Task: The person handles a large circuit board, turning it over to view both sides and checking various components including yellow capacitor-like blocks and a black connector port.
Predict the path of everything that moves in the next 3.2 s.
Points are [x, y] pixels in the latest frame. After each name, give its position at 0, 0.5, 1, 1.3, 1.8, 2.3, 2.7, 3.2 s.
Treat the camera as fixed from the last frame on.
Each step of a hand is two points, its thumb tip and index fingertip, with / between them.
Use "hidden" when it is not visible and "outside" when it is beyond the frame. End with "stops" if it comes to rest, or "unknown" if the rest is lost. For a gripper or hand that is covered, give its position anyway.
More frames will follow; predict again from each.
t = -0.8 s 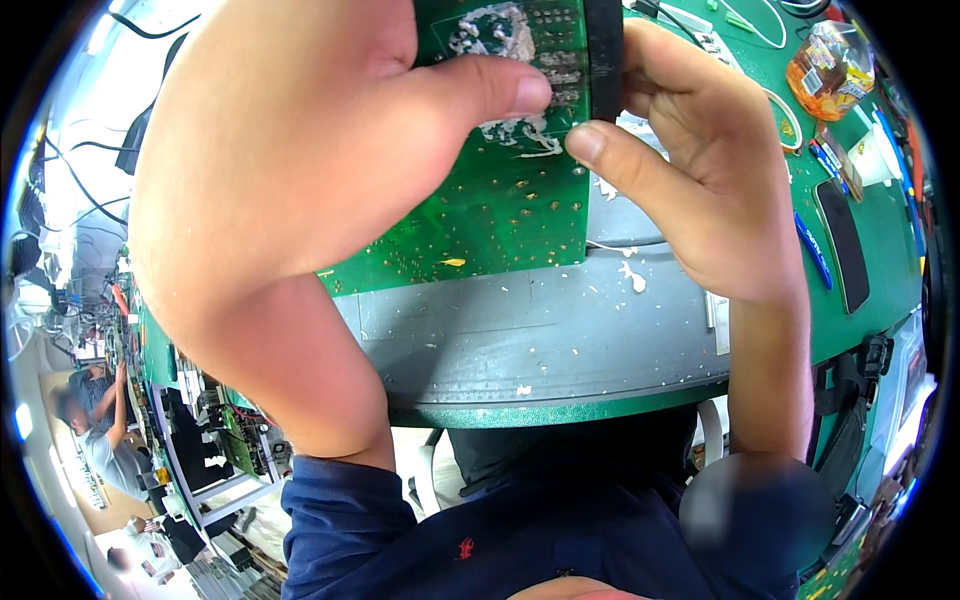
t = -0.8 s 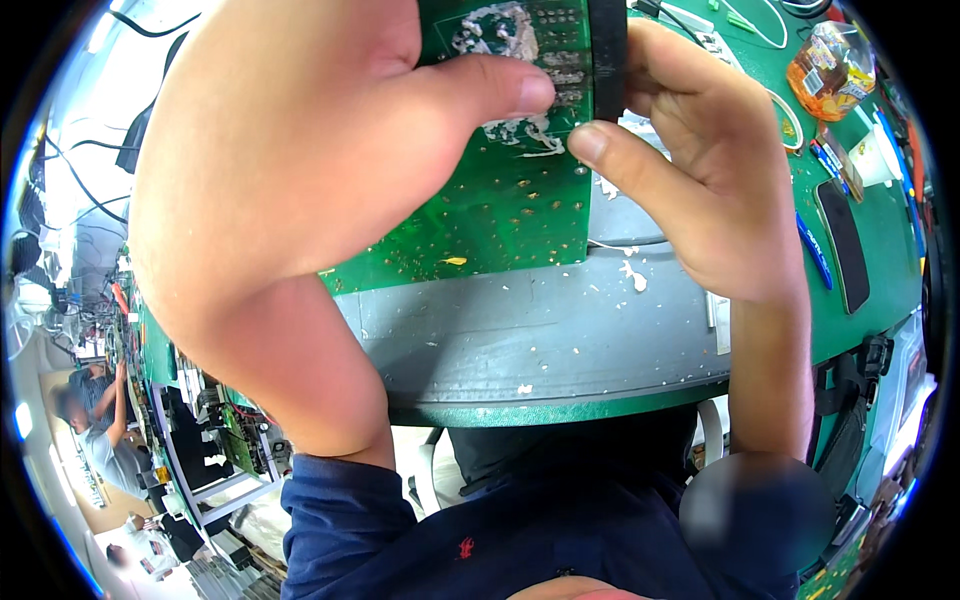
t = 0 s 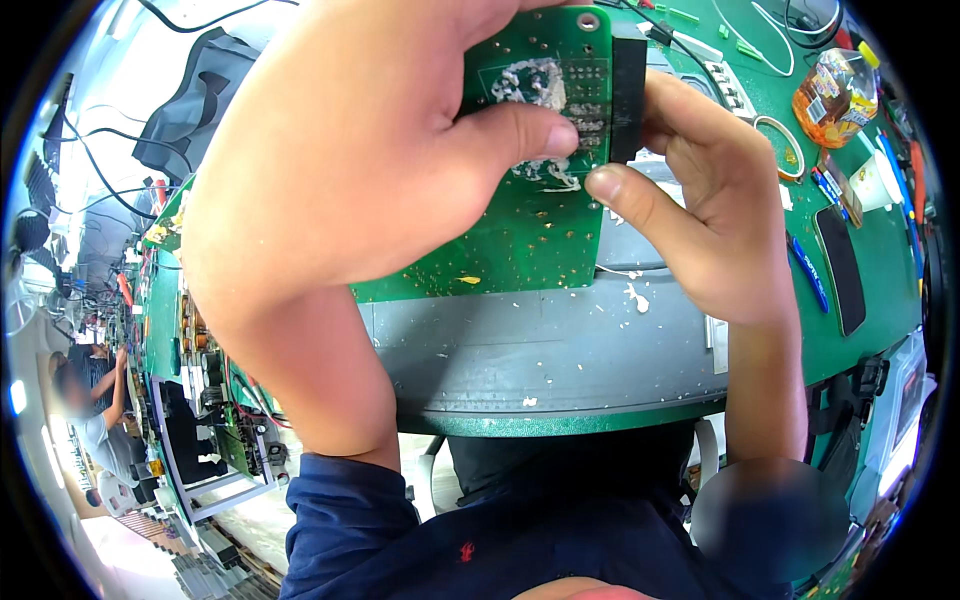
large green circuit board: [458, 244] [439, 248] [421, 251] [418, 249] [423, 237] stops
left hand: [514, 132]/[526, 56] [522, 106]/[532, 24] [537, 84]/[532, 6] [538, 67]/[535, 1] [564, 73]/[562, 19] [577, 77]/[564, 17] [568, 76]/[557, 17] [587, 69]/[577, 17]
right hand: [605, 177]/[581, 85] [622, 121]/[584, 71] [613, 80]/[598, 46] [619, 79]/[598, 56] [616, 103]/[595, 76] [608, 123]/[594, 80] [606, 120]/[583, 100] [602, 124]/[581, 105]

